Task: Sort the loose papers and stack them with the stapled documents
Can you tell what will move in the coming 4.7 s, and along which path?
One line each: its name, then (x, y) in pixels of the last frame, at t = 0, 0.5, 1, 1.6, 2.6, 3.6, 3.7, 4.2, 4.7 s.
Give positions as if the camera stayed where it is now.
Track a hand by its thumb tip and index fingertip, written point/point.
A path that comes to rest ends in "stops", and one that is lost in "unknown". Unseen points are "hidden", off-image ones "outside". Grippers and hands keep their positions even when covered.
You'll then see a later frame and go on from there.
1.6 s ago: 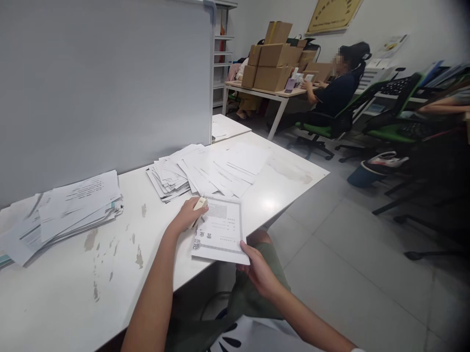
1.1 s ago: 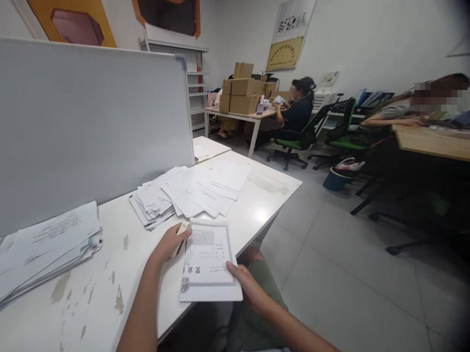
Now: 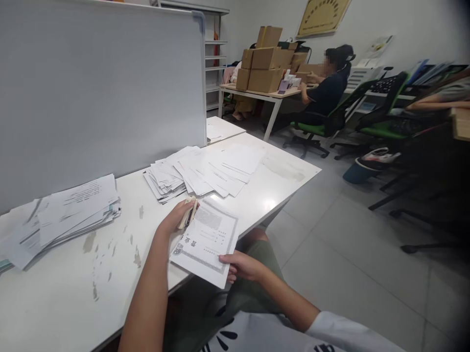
cream stapler: (189, 213) (188, 211) (187, 210) (150, 207) (158, 206) (155, 206) (155, 206) (154, 205) (156, 200)
certificate papers with gray border: (207, 242) (208, 242) (210, 240) (217, 237) (206, 246) (215, 243) (219, 240) (213, 242) (208, 201)
left hand: (197, 200)/(199, 206) (193, 195)/(195, 205) (189, 194)/(194, 200) (131, 202)/(143, 201) (141, 198)/(150, 200) (141, 199)/(148, 200) (141, 199)/(148, 199) (140, 198)/(148, 198) (142, 196)/(151, 191)
right hand: (222, 258)/(236, 270) (219, 258)/(233, 272) (219, 254)/(230, 273) (227, 275)/(219, 288) (233, 262)/(234, 275) (228, 268)/(229, 266) (231, 266)/(231, 264) (221, 268)/(219, 285) (172, 211)/(164, 208)

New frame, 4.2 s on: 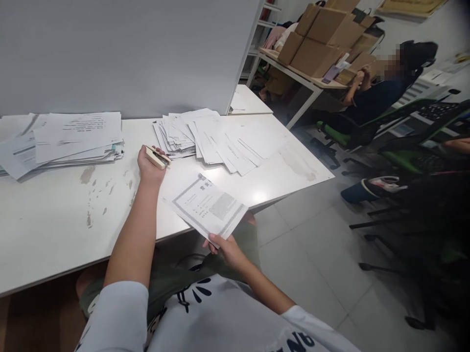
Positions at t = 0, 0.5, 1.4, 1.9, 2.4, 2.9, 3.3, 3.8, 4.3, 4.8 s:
cream stapler: (156, 157) (161, 152) (144, 156) (156, 145) (167, 147) (170, 150) (174, 152) (165, 147) (169, 141) (164, 138)
certificate papers with gray border: (209, 208) (214, 170) (179, 149) (184, 144) (188, 147) (190, 149) (193, 154) (192, 153) (191, 147) (187, 144)
left hand: (143, 146)/(152, 149) (147, 142)/(158, 139) (130, 155)/(134, 136) (149, 140)/(166, 138) (157, 140)/(168, 141) (158, 138)/(170, 140) (162, 141)/(169, 144) (157, 138)/(168, 138) (172, 143)/(173, 139) (167, 139)/(171, 137)
right hand: (210, 233)/(204, 246) (178, 167)/(169, 162) (173, 161)/(172, 170) (172, 158)/(171, 153) (172, 159)/(173, 151) (172, 161)/(169, 146) (171, 162)/(172, 149) (172, 156)/(176, 152) (173, 147)/(170, 140) (170, 150)/(167, 137)

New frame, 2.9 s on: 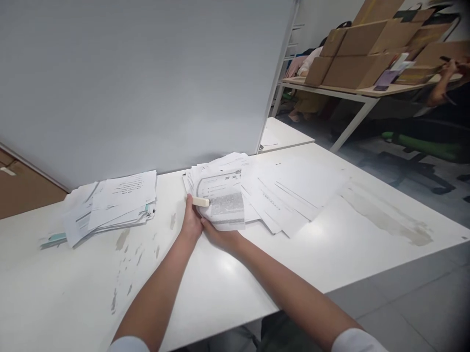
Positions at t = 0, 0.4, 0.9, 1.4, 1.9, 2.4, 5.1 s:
cream stapler: (201, 202) (204, 203) (196, 198) (199, 193) (195, 191) stops
certificate papers with gray border: (221, 199) (224, 204) (224, 201) (224, 196) (218, 193) (218, 193) (211, 195)
left hand: (188, 193)/(200, 192) (193, 194)/(199, 194) (187, 192)/(199, 189) (202, 195)/(203, 191) (197, 191)/(201, 189) (197, 193)/(200, 190) (193, 189)/(198, 190)
right hand: (202, 221)/(199, 201) (201, 221)/(202, 203) (202, 213)/(207, 203) (202, 205)/(200, 193) (199, 208)/(197, 192) (200, 209)/(199, 195) (191, 215)/(195, 192)

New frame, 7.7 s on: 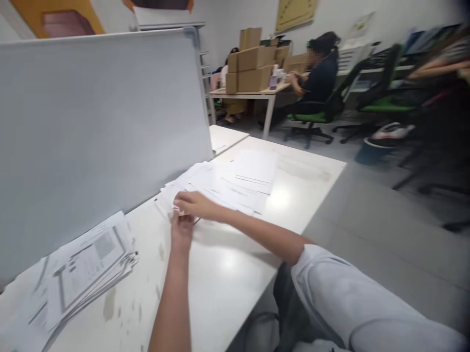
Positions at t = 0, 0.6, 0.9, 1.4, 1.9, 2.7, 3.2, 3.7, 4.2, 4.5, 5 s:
cream stapler: (181, 210) (169, 221) (170, 221) (171, 222) (173, 219) (184, 221) (181, 221) (182, 222) (185, 223) stops
plain white paper sheets: (256, 166) (270, 164) (270, 163) (268, 164) (270, 160) (250, 250) (239, 267) (245, 264) (239, 272) (233, 268) (242, 257)
left hand: (176, 206)/(186, 205) (159, 217)/(171, 212) (160, 218)/(172, 212) (164, 217)/(174, 213) (163, 215)/(174, 214) (189, 215)/(187, 210) (184, 212)/(181, 211) (187, 214)/(185, 211) (194, 216)/(188, 210) stops
right hand: (176, 201)/(178, 204) (266, 173)/(269, 171) (264, 173)/(272, 168) (266, 172)/(271, 172) (269, 170)/(270, 165) (272, 266)/(257, 248) (262, 288)/(243, 279) (278, 291)/(256, 268) (255, 282)/(253, 259) (249, 255)/(245, 233) (266, 240)/(255, 226)

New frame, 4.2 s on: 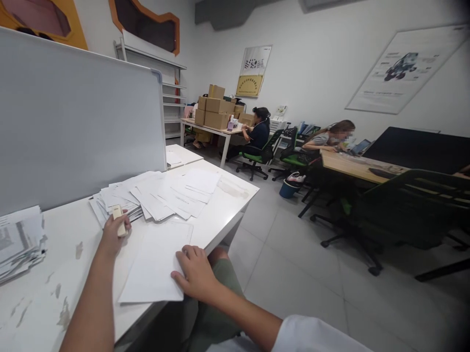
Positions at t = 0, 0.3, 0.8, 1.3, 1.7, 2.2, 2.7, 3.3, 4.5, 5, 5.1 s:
cream stapler: (119, 221) (121, 221) (123, 223) (124, 223) (122, 223) (120, 222) (120, 224) (123, 219) (118, 222) (133, 221) (137, 221)
plain white paper sheets: (156, 262) (153, 259) (167, 255) (170, 255) (174, 255) (173, 254) (178, 263) (157, 232) (154, 238) (160, 232) (161, 232)
left hand: (129, 214)/(126, 210) (130, 214)/(127, 210) (130, 216)/(128, 214) (132, 216)/(128, 213) (130, 216)/(127, 214) (130, 213)/(126, 213) (123, 212)/(122, 216) (117, 214)/(120, 216) (109, 218)/(118, 216) (131, 214)/(139, 211) (134, 214)/(142, 211)
right hand: (172, 275)/(176, 256) (173, 252)/(175, 234) (192, 242)/(187, 231) (192, 239)/(193, 232) (200, 239)/(191, 233) (181, 267)/(182, 291) (175, 283)/(174, 299) (151, 247)/(152, 255) (152, 253)/(152, 259) (155, 243)/(154, 245) (156, 242)/(154, 245)

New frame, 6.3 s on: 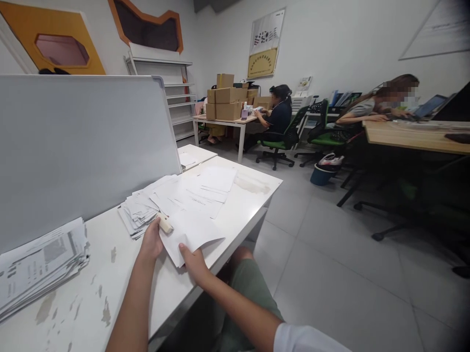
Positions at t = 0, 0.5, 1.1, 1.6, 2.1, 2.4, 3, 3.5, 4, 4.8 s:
cream stapler: (165, 224) (167, 223) (170, 220) (170, 219) (168, 227) (167, 232) (158, 226) stops
plain white paper sheets: (189, 236) (192, 234) (195, 232) (194, 230) (104, 200) (12, 293) (42, 261) stops
white printed paper sheet: (217, 179) (217, 179) (217, 179) (217, 179) (217, 179) (217, 179) (217, 179) (230, 184) stops
left hand: (162, 218)/(169, 214) (166, 217)/(170, 213) (174, 220)/(177, 213) (172, 219)/(172, 215) unknown
right hand: (178, 242)/(178, 239) (180, 239)/(177, 240) (181, 240)/(178, 242) (180, 240)/(179, 241) (64, 276)/(68, 276) outside (191, 202)/(194, 192) (225, 192)/(230, 190) (225, 188)/(229, 184) (224, 188)/(228, 181)

